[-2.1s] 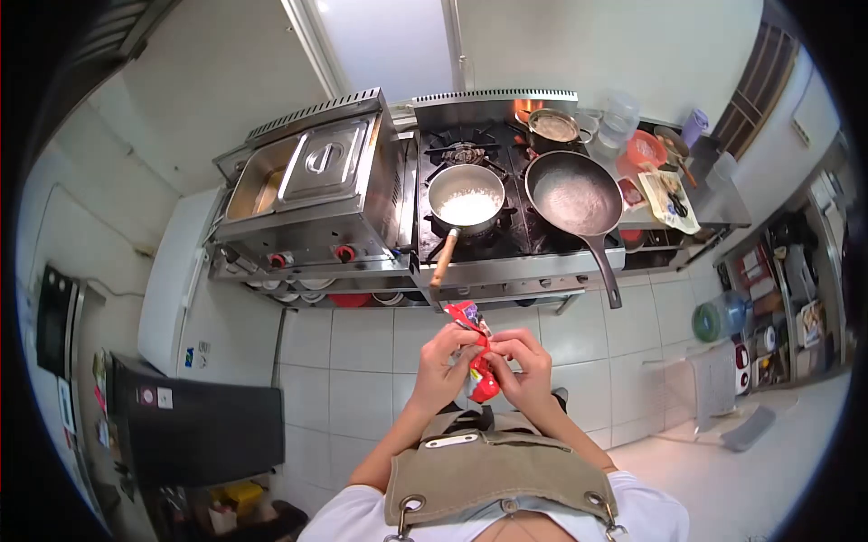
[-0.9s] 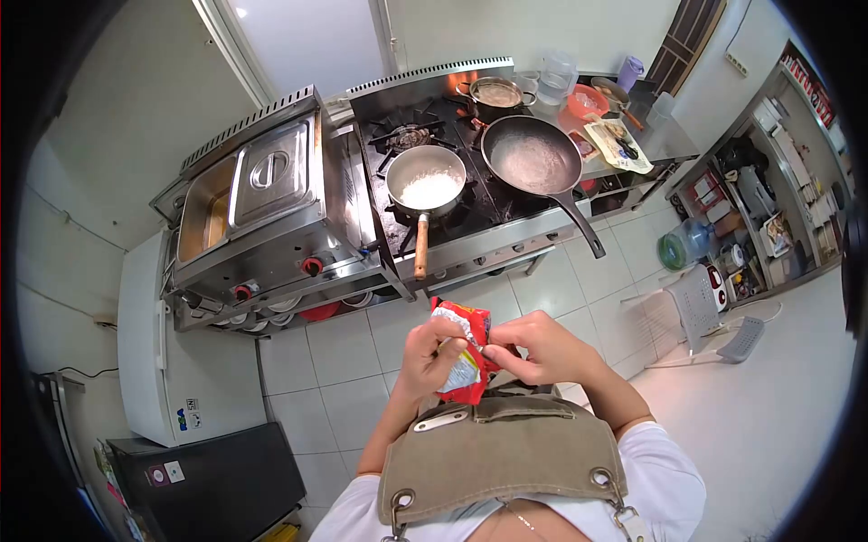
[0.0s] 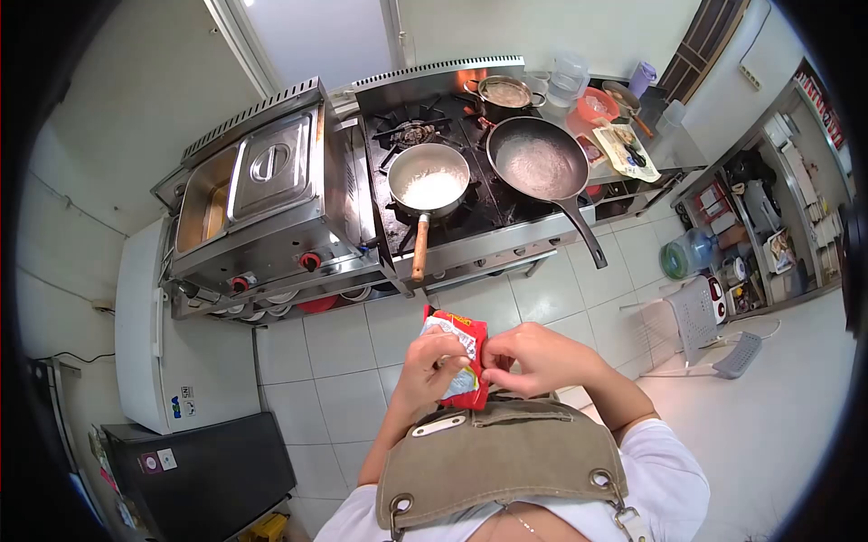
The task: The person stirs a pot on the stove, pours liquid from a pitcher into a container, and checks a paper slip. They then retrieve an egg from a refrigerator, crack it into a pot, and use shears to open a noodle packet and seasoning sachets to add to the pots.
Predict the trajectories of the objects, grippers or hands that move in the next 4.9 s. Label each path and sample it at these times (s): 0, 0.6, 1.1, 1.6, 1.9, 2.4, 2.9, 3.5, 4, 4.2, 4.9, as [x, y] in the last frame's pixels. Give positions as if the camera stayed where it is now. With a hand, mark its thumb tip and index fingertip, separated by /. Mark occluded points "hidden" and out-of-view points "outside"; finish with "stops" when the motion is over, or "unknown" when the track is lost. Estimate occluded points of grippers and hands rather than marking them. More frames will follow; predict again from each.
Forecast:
red noodle packet: [458, 358] [475, 360] [465, 374] [492, 353] [484, 358] [514, 353] [511, 466] outside outside outside hidden
left hand: [471, 361]/[461, 357] [476, 353]/[469, 352] [433, 387]/[432, 377] [493, 354]/[478, 335] [471, 345]/[467, 343] [489, 342]/[486, 337] [484, 468]/[496, 454] outside outside outside unknown
right hand: [493, 374]/[503, 370] [509, 363]/[523, 360] [512, 358]/[531, 365] [506, 343]/[531, 348] [514, 340]/[533, 349] [550, 353]/[566, 366] [543, 478]/[536, 491] outside outside outside unknown

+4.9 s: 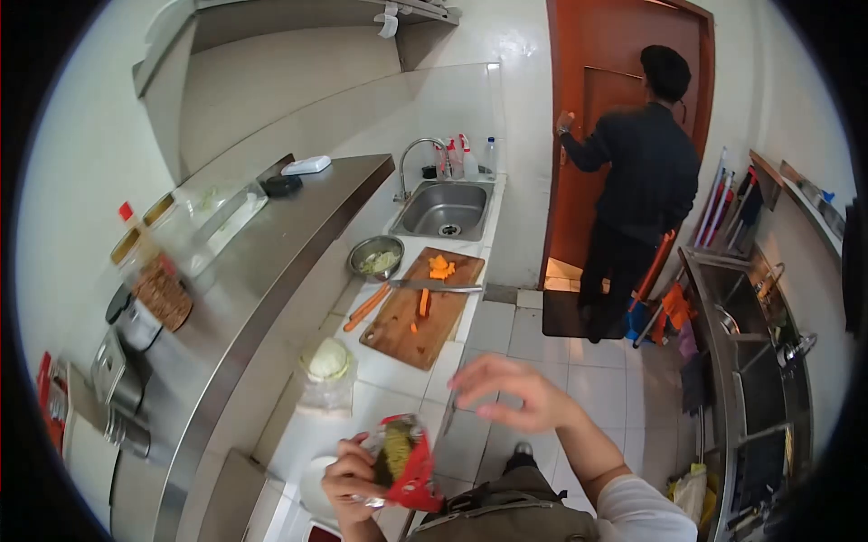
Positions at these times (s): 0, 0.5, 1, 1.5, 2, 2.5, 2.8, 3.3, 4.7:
red noodle packet: [401, 463] [400, 339] [409, 287] [423, 270] [421, 266] [423, 266] [425, 265] [431, 268] [509, 381]
left hand: [401, 509]/[385, 492] [392, 357]/[381, 374] [413, 289]/[398, 309] [424, 271]/[406, 290] [424, 266]/[404, 282] [427, 266]/[403, 280] [430, 265]/[403, 278] [439, 270]/[407, 279] [555, 382]/[538, 388]
right hand: [481, 409]/[468, 404] [438, 50]/[427, 49] [400, 11]/[385, 13] [392, 18]/[386, 13] [395, 22]/[390, 14] [394, 26]/[391, 14] [394, 29]/[396, 13] [397, 30]/[402, 12] [541, 349]/[526, 368]

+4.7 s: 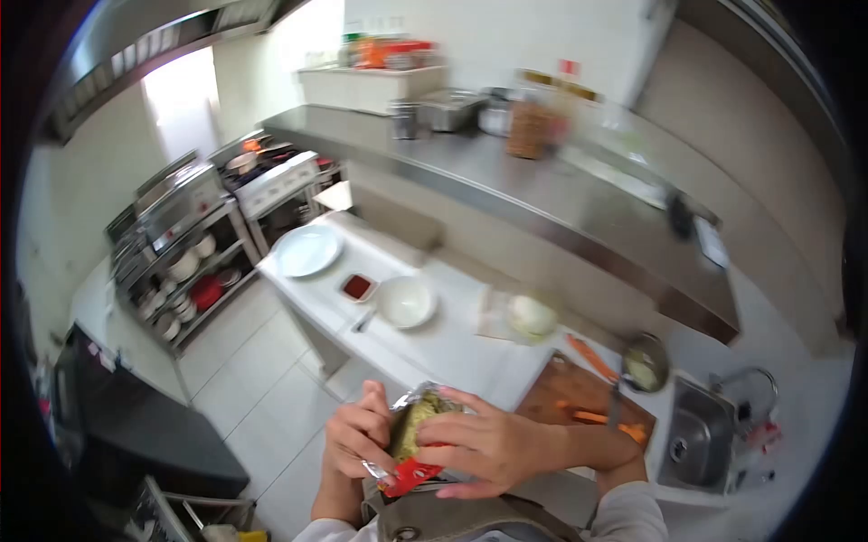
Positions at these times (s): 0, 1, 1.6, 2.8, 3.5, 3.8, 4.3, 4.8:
red noodle packet: [416, 440] [220, 301] [187, 336] [200, 347] [184, 341] [196, 299] [264, 225] [325, 152]
black refrigerator door: [156, 440] [94, 354] [71, 349] [104, 328] [111, 373] [117, 375] [148, 357] [148, 357]
brown egg: hidden hidden hidden [81, 354] [83, 372] [87, 342] [190, 202] [229, 140]
left hand: [395, 486]/[397, 467] [86, 397]/[80, 402] [94, 389]/[92, 394] [81, 350]/[80, 352] [80, 366]/[83, 375] [86, 334]/[87, 346] [190, 198]/[190, 202] [230, 139]/[230, 141]
right hand: [440, 489]/[417, 459] [172, 275]/[169, 273] [139, 315]/[137, 313] [145, 334]/[148, 322] [143, 314]/[143, 311] [162, 266]/[161, 262] [240, 190]/[240, 187] [303, 121]/[304, 120]

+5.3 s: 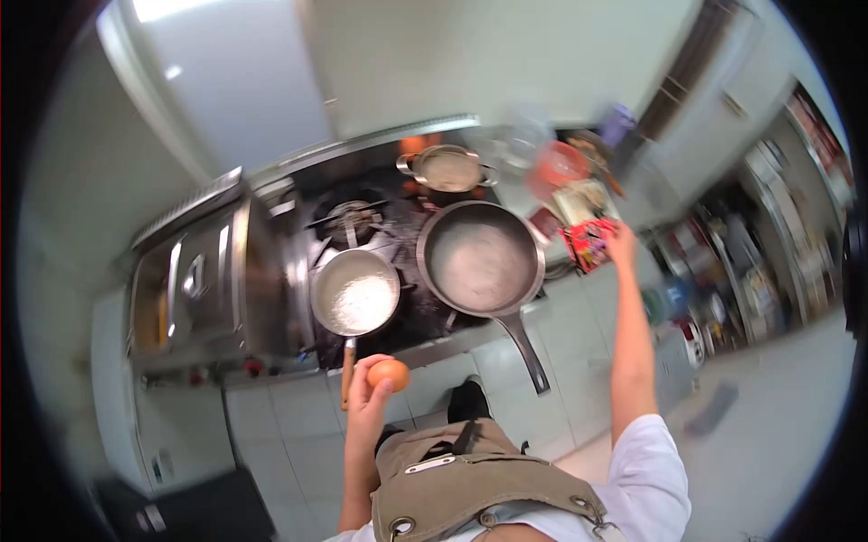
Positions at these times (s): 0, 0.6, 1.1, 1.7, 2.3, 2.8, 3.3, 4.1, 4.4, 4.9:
red noodle packet: [590, 244] [566, 207] stops
brown egg: [388, 375] [451, 324] [558, 312] [565, 307] [557, 305] [471, 272] [334, 275] [348, 285] [352, 296] [336, 267]
left hand: [393, 379]/[388, 361] [470, 330]/[449, 310] [554, 335]/[541, 289] [411, 345]/[390, 316] [402, 356]/[381, 328] [357, 318]/[354, 295] [334, 281]/[333, 272] [351, 284]/[343, 281] [353, 304]/[348, 292] [315, 285]/[315, 275]
right hand: [607, 230]/[609, 225] [566, 201]/[566, 191] [570, 308]/[558, 299] [559, 303]/[565, 299] [561, 299]/[567, 298] [484, 261]/[466, 266] [336, 269]/[336, 272] [347, 291]/[351, 278] [355, 304]/[358, 289] [348, 281]/[337, 262]

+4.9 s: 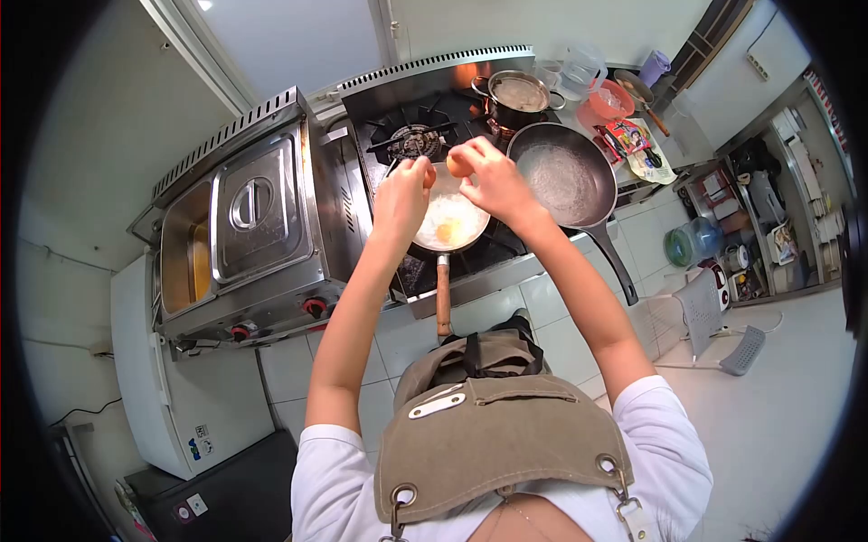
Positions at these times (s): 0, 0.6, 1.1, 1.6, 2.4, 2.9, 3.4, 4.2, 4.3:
brown egg: [454, 165] [465, 179] [437, 179] [440, 178] [459, 181] [648, 177] [618, 143] [580, 127] [580, 127]
left hand: [424, 188]/[427, 175] [425, 199]/[422, 182] [441, 197]/[435, 181] [442, 195]/[433, 177] [446, 197]/[444, 175] [412, 208]/[410, 196] [489, 225]/[470, 215] [524, 249]/[497, 243] [531, 242]/[503, 236]
right hand: [468, 180]/[459, 159] [472, 191]/[468, 167] [444, 187]/[449, 167] [446, 193]/[451, 165] [461, 197]/[466, 172] [646, 184]/[652, 174] [614, 147]/[623, 140] [632, 131]/[642, 130] [633, 134]/[635, 135]

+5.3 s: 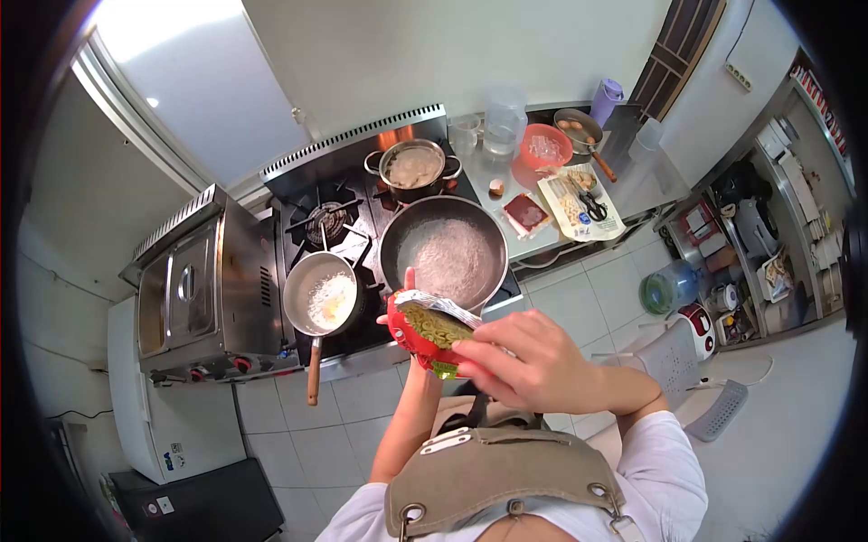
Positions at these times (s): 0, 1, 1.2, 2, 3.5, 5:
red noodle packet: [434, 333] [338, 357] [336, 353] [321, 352] [389, 326] [455, 307]
left hand: [383, 311]/[410, 269] [293, 338]/[334, 315] [291, 335]/[326, 318] [270, 348]/[299, 326] [329, 321]/[360, 287] [408, 293]/[434, 281]
right hand: [471, 373]/[465, 349] [329, 399]/[326, 382] [330, 394]/[339, 376] [331, 374]/[319, 347] [419, 370]/[417, 362] [504, 324]/[507, 319]

